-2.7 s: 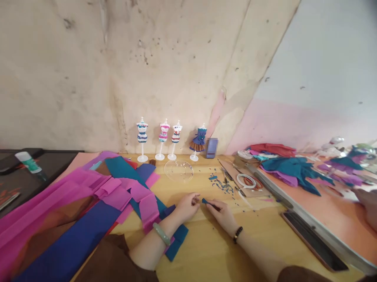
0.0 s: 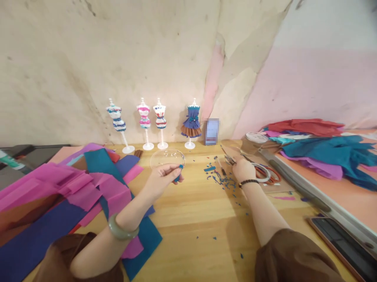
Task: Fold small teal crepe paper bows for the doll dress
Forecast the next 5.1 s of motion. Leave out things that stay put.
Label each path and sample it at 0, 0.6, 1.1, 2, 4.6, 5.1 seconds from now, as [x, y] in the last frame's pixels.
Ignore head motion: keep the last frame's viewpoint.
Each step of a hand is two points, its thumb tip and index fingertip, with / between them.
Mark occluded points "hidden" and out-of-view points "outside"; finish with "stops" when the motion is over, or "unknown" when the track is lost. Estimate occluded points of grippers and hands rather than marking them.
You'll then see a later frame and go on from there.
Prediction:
small teal crepe paper piece: [179, 172] [177, 165] [176, 166] [176, 168] [170, 160] [179, 166]
small black thread snips: [230, 161] [185, 164] [187, 169] [189, 172] [192, 169] [192, 169]
left hand: [183, 169]/[183, 172] [178, 168]/[181, 169] [178, 169]/[181, 171] [178, 172]/[181, 172] [172, 161]/[174, 160] [182, 170]/[183, 162]
right hand: [235, 163]/[231, 160] [189, 168]/[183, 171] [186, 172]/[180, 171] [186, 174]/[181, 176] [254, 166]/[256, 162] [254, 168]/[257, 164]

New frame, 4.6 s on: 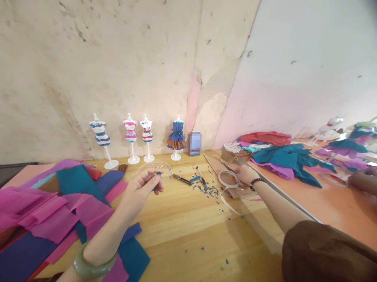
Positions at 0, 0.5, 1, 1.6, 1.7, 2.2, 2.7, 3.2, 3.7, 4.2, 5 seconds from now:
small teal crepe paper piece: [158, 174] [167, 180] [168, 185] [170, 190] [170, 190] [171, 190] [172, 192] [172, 192] [164, 182] [162, 183] [165, 177]
orange-handled scissors: [236, 175] [233, 176] [200, 202] [179, 219] [181, 219] [186, 216] [190, 212] [194, 204] [187, 203] [182, 211] [182, 211]
left hand: [161, 176]/[162, 174] [170, 183]/[171, 175] [170, 187]/[168, 186] [171, 196]/[168, 189] [172, 196]/[169, 190] [173, 196]/[170, 192] [174, 196]/[171, 195] [174, 193]/[172, 194] [167, 184]/[169, 181] [164, 179]/[165, 176] [161, 177]/[162, 174]
right hand: [233, 174]/[235, 170] [234, 176]/[236, 172] [203, 188]/[203, 177] [177, 216]/[181, 195] [178, 217]/[182, 196] [181, 215]/[184, 196] [184, 210]/[188, 200] [187, 200]/[190, 195] [190, 200]/[187, 200] [159, 190]/[153, 184] [168, 182]/[162, 179]

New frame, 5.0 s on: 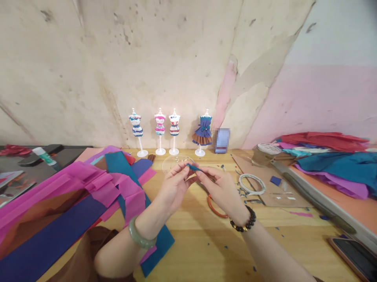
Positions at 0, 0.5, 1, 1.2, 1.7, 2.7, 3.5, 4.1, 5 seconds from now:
small teal crepe paper piece: [193, 168] [191, 176] [196, 177] [193, 172] [188, 164] [192, 168] [190, 170] [186, 167] [190, 169]
orange-handled scissors: [212, 201] [212, 201] [212, 201] [214, 198] [208, 188] [208, 192] [214, 194] [213, 191] [227, 179]
left hand: [190, 167]/[191, 164] [200, 178]/[202, 173] [195, 179]/[202, 177] [195, 176]/[194, 174] [188, 166]/[186, 168] [190, 171]/[189, 170] [188, 172]/[187, 170] [187, 170]/[188, 170] [191, 169]/[192, 167]
right hand: [196, 172]/[190, 170] [199, 177]/[193, 177] [204, 174]/[199, 179] [216, 193]/[212, 186] [212, 194]/[208, 183] [194, 200]/[194, 178] [197, 193]/[197, 182] [197, 188]/[197, 181] [222, 179]/[220, 179]

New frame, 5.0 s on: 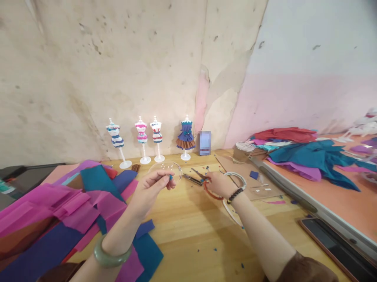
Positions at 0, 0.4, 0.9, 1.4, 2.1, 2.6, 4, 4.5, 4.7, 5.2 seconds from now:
small teal crepe paper piece: [171, 178] [169, 172] [173, 187] [168, 180] [176, 175] [172, 177] [174, 178] stops
orange-handled scissors: [207, 183] [227, 164] [229, 176] stops
left hand: [171, 177]/[173, 175] [171, 172]/[172, 168] [174, 175]/[171, 176] [163, 170]/[162, 173] [165, 170]/[171, 174] [177, 179]/[176, 179] [179, 180]/[179, 180] [180, 181]/[177, 179] [179, 181]/[176, 180] [179, 181]/[177, 176]
right hand: [208, 182]/[206, 182] [231, 168]/[233, 164] [220, 166]/[217, 166] [170, 184]/[171, 191] [183, 180]/[179, 178] [180, 182]/[176, 178] stops

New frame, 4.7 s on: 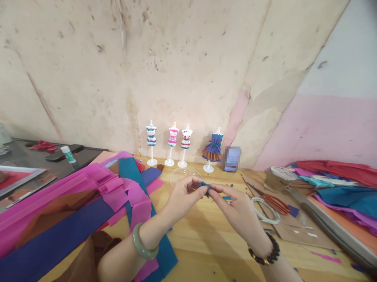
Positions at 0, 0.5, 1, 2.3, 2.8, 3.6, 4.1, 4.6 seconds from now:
left hand: [210, 188]/[205, 187] [211, 188]/[207, 184] [210, 188]/[207, 187] [209, 187]/[204, 184] [209, 186]/[202, 184] [208, 190]/[205, 189] [208, 187]/[206, 188] [200, 177]/[201, 180]
right hand: [210, 191]/[204, 188] [211, 190]/[205, 187] [212, 190]/[206, 186] [204, 197]/[202, 184] [208, 194]/[203, 187] [211, 193]/[206, 192] [209, 194]/[206, 189] [212, 192]/[206, 191]

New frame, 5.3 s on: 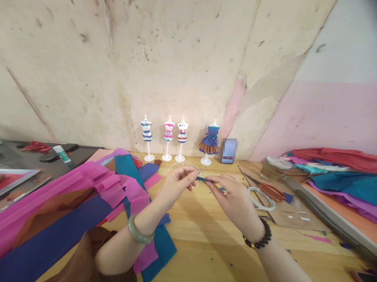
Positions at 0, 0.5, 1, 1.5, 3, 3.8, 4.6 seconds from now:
left hand: [199, 174]/[199, 175] [206, 182]/[204, 182] [203, 179]/[201, 174] [204, 182]/[201, 176] [196, 178]/[198, 175] [195, 175]/[196, 169] [202, 180]/[199, 168]

